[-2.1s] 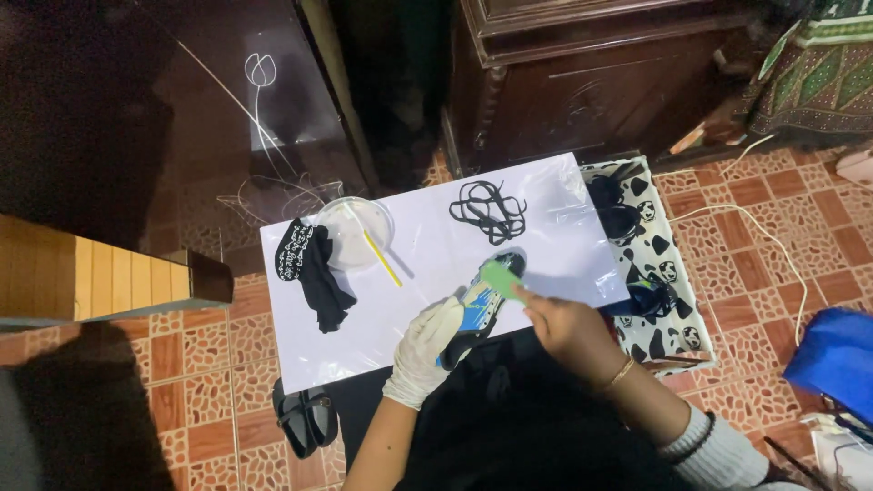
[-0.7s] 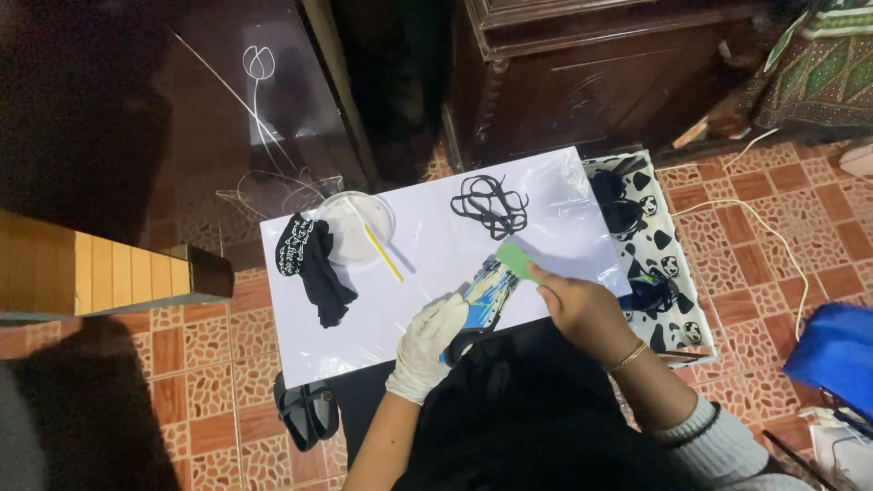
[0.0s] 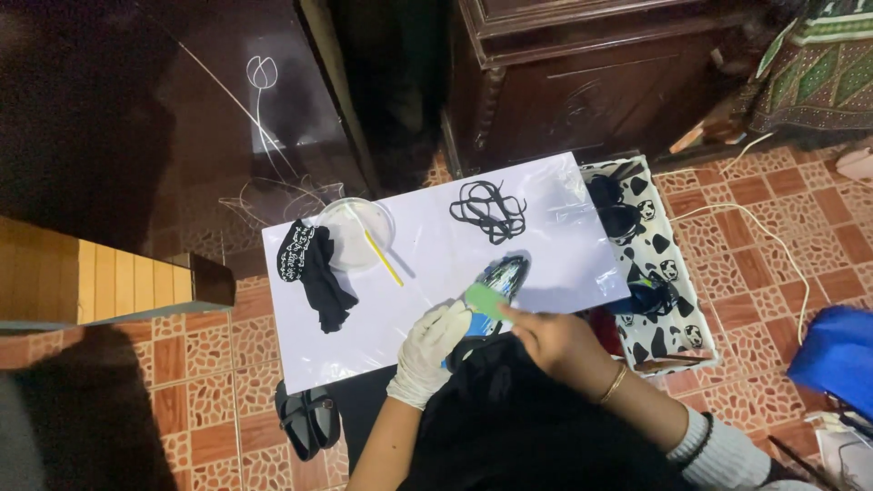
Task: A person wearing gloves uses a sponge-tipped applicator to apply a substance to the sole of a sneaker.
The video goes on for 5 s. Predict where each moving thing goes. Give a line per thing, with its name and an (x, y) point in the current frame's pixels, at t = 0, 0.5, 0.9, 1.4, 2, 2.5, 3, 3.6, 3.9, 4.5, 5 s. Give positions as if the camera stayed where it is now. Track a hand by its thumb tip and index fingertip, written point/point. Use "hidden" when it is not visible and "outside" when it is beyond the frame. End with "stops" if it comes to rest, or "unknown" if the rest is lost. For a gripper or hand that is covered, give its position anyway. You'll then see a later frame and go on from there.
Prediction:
blue and black sneaker: (484, 310) (480, 309) (482, 309) (486, 308) (485, 309) (486, 311) (475, 299) (470, 296) stops
green scrub brush: (494, 304) (518, 270) (526, 263) (505, 290) (497, 308) (494, 311) (525, 269) (519, 275) (510, 276) (504, 282) (508, 276)
left hand: (477, 340)/(468, 311) (477, 339)/(470, 312) (477, 338)/(469, 310) (478, 339)/(470, 313) (481, 330)/(466, 305) (485, 329)/(468, 304) (474, 334)/(462, 303) (466, 335)/(448, 293) stops
right hand: (522, 323)/(510, 303) (532, 304)/(525, 287) (540, 296)/(531, 279) (526, 317)/(520, 299) (522, 328)/(513, 312) (520, 330)/(519, 318) (536, 310)/(535, 297) (533, 310)/(527, 298) (525, 311)/(517, 297) (524, 311)/(514, 292) (523, 308)/(513, 291)

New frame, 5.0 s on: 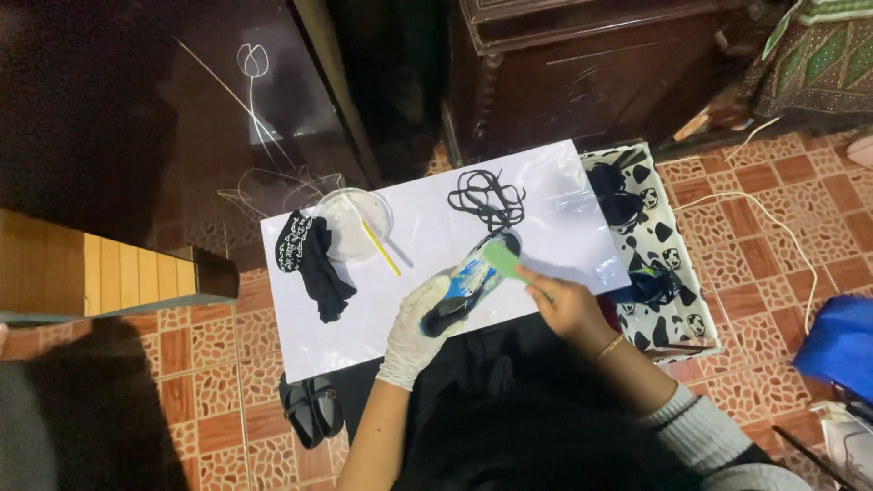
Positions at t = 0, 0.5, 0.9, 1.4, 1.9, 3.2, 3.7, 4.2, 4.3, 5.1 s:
green scrub brush: (509, 265) (490, 284) (505, 270) (505, 271) (518, 248) (523, 253) (513, 263) (499, 280) (510, 270) (507, 272)
left hand: (468, 325)/(446, 279) (464, 324)/(446, 280) (467, 322)/(445, 278) (467, 320)/(444, 273) (466, 319)/(442, 274) (464, 317)/(438, 269) (460, 309)/(432, 271) (459, 306)/(430, 270) (459, 305)/(429, 269) (457, 299)/(429, 267)
right hand: (524, 297)/(514, 279) (518, 307)/(508, 289) (523, 295)/(515, 275) (527, 293)/(518, 269) (529, 281)/(522, 264) (532, 286)/(526, 266) (528, 294)/(519, 272) (525, 303)/(513, 280) (531, 298)/(520, 275) (526, 297)/(520, 277)

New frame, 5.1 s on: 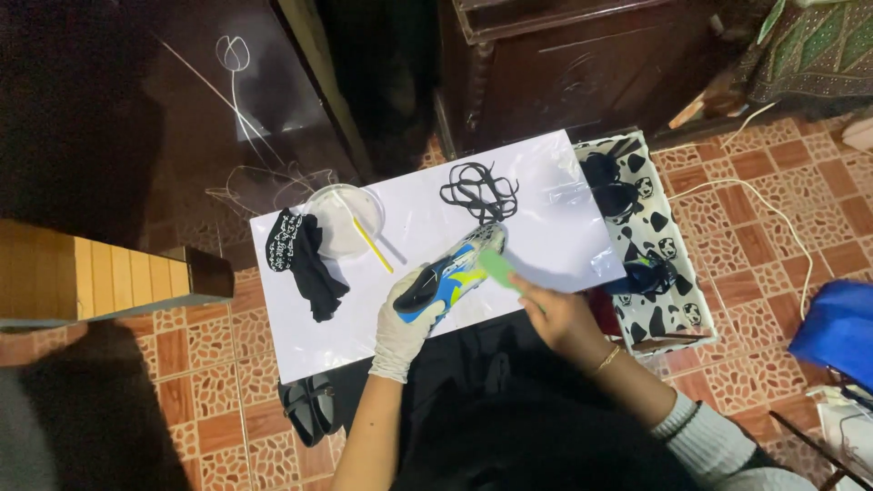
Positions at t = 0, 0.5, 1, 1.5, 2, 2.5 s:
green scrub brush: (502, 271) (514, 254) (488, 287) (516, 250) (505, 261) (480, 286)
left hand: (452, 301)/(422, 269) (451, 299)/(423, 271) (447, 296)/(419, 273) (444, 288)/(417, 270) (435, 281)/(413, 272) (434, 282)/(411, 274)
right hand: (522, 297)/(515, 276) (527, 293)/(518, 269) (513, 309)/(504, 289) (529, 285)/(520, 262) (518, 293)/(509, 274) (504, 305)/(498, 292)

